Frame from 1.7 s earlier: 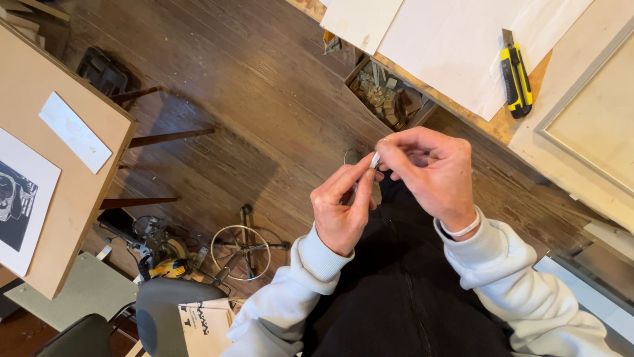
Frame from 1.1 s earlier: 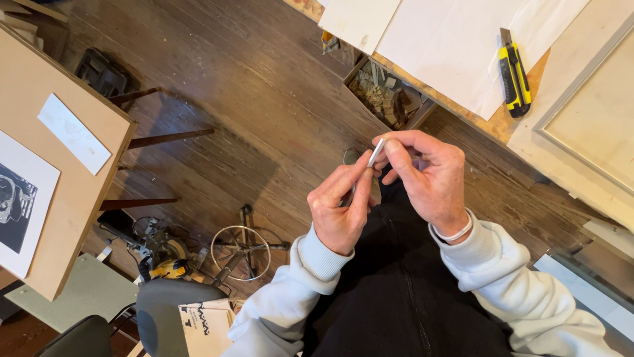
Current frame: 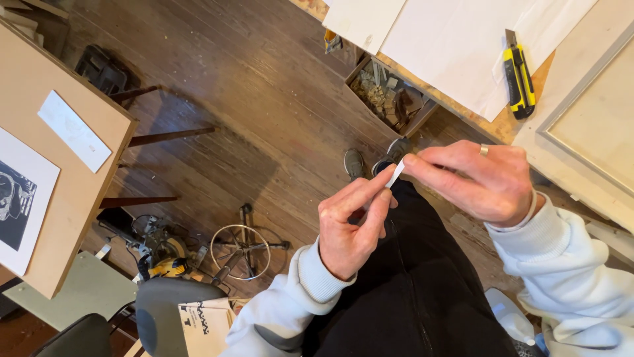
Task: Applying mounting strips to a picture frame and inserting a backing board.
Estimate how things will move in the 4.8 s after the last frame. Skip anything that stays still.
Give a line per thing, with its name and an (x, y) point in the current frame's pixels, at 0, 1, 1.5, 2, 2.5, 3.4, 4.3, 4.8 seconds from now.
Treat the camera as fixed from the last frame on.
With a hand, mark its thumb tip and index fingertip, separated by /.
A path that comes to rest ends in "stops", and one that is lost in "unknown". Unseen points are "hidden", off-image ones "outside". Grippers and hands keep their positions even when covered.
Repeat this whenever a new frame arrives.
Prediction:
long thin white mounting strip: (394, 176) (400, 173) (394, 165) (394, 160) (391, 158) (316, 148) (313, 168) (315, 167)
left hand: (386, 193)/(395, 166) (390, 191)/(399, 165) (391, 183)/(396, 156) (390, 179)/(394, 156) (387, 176)/(390, 151) (316, 161)/(317, 145) (309, 158)/(309, 146) (312, 157)/(313, 145)
right hand: (421, 175)/(411, 159) (413, 175)/(416, 166) (403, 152)/(400, 151) (398, 155)/(396, 150) (400, 159)/(395, 149) (322, 144)/(321, 139) (312, 141)/(308, 135) (315, 141)/(311, 137)

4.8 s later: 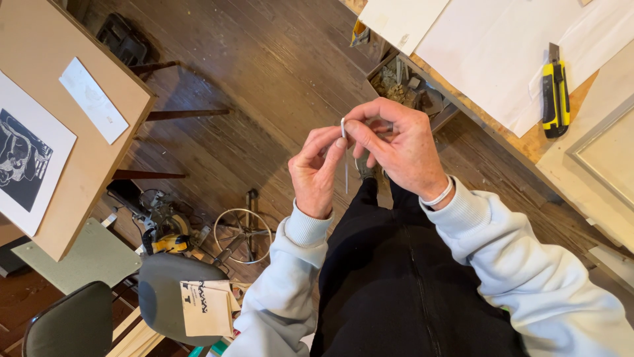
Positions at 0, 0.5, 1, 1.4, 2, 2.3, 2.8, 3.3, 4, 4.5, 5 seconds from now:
long thin white mounting strip: (346, 154) (260, 146) (181, 202) (188, 215) (193, 211) (192, 210) (193, 207) (276, 162) (624, 218) outside outside
thin translucent tape liner: hidden (331, 148) (380, 133) (416, 122) (418, 113) (426, 109) hidden hidden hidden hidden hidden
left hand: (342, 143)/(345, 130) (220, 141)/(214, 127) (109, 227)/(110, 222) (121, 234)/(118, 233) (131, 223)/(124, 222) (129, 222)/(124, 221) (128, 219)/(123, 217) (241, 159)/(234, 152) (549, 176)/(552, 158) (592, 215)/(627, 197) (590, 207)/(624, 191)
right hand: (351, 127)/(347, 122) (374, 143)/(370, 143) (416, 126)/(414, 126) (434, 119)/(436, 119) (435, 110)/(437, 111) (437, 111)/(437, 111) (439, 112)/(444, 115) (399, 154)/(396, 146) (633, 239)/outside outside outside

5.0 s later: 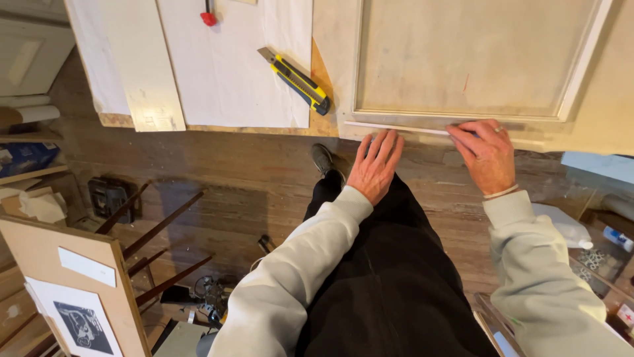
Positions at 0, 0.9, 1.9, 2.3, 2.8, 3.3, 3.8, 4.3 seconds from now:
yellow and black utility knife: (297, 82) (297, 82) (209, 138) (168, 136) stops
left hand: (389, 163)/(400, 136) (389, 158)/(395, 132) (164, 153)/(148, 135) (163, 148)/(151, 122) (166, 145)/(150, 118) stops
right hand: (453, 136)/(450, 126) (459, 143)/(455, 133) (195, 147)/(199, 121) (157, 143)/(153, 116) stops

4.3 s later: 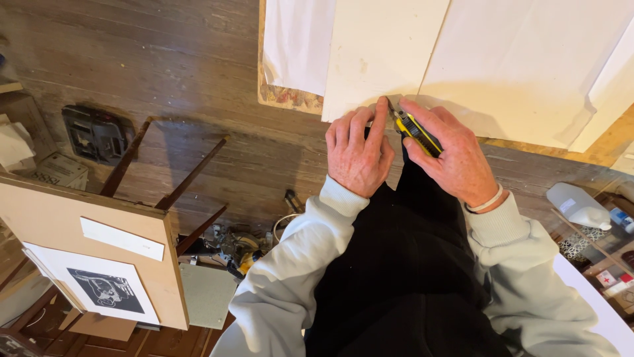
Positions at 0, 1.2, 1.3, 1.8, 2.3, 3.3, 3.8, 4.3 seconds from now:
yellow and black utility knife: (416, 132) (632, 210) outside outside outside outside outside outside
small piece of white tape: hidden (594, 168) outside outside outside outside outside outside
left hand: (381, 137)/(382, 99) (534, 198)/(568, 185) (575, 218)/(611, 196) (605, 205)/outside (604, 198)/outside stops
right hand: (407, 143)/(404, 101) (608, 218)/(632, 186) outside outside outside outside outside outside

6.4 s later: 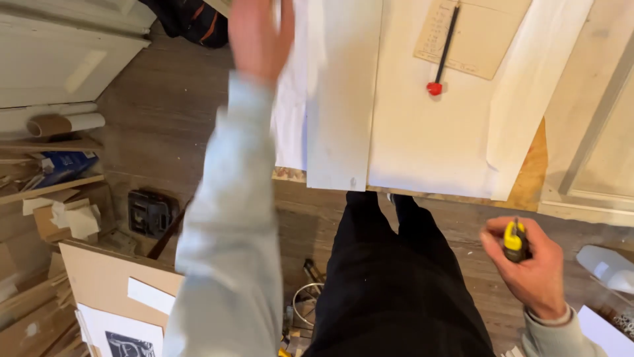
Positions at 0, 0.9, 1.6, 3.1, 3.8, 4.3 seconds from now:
yellow and black utility knife: (515, 240) (444, 339) (426, 279) (346, 181) (339, 172) (357, 178)
roll of white tape: hidden (385, 339) (367, 282) (327, 203) stops
left hand: (284, 38)/(278, 29) outside (396, 290)/(381, 287) (334, 195)/(330, 191) (333, 195)/(328, 192) (327, 194)/(324, 194)
right hand: (483, 235)/(493, 223) (412, 356)/(419, 338) (396, 286)/(408, 275) (335, 189)/(340, 183) (332, 184)/(339, 173) (350, 193)/(351, 173)

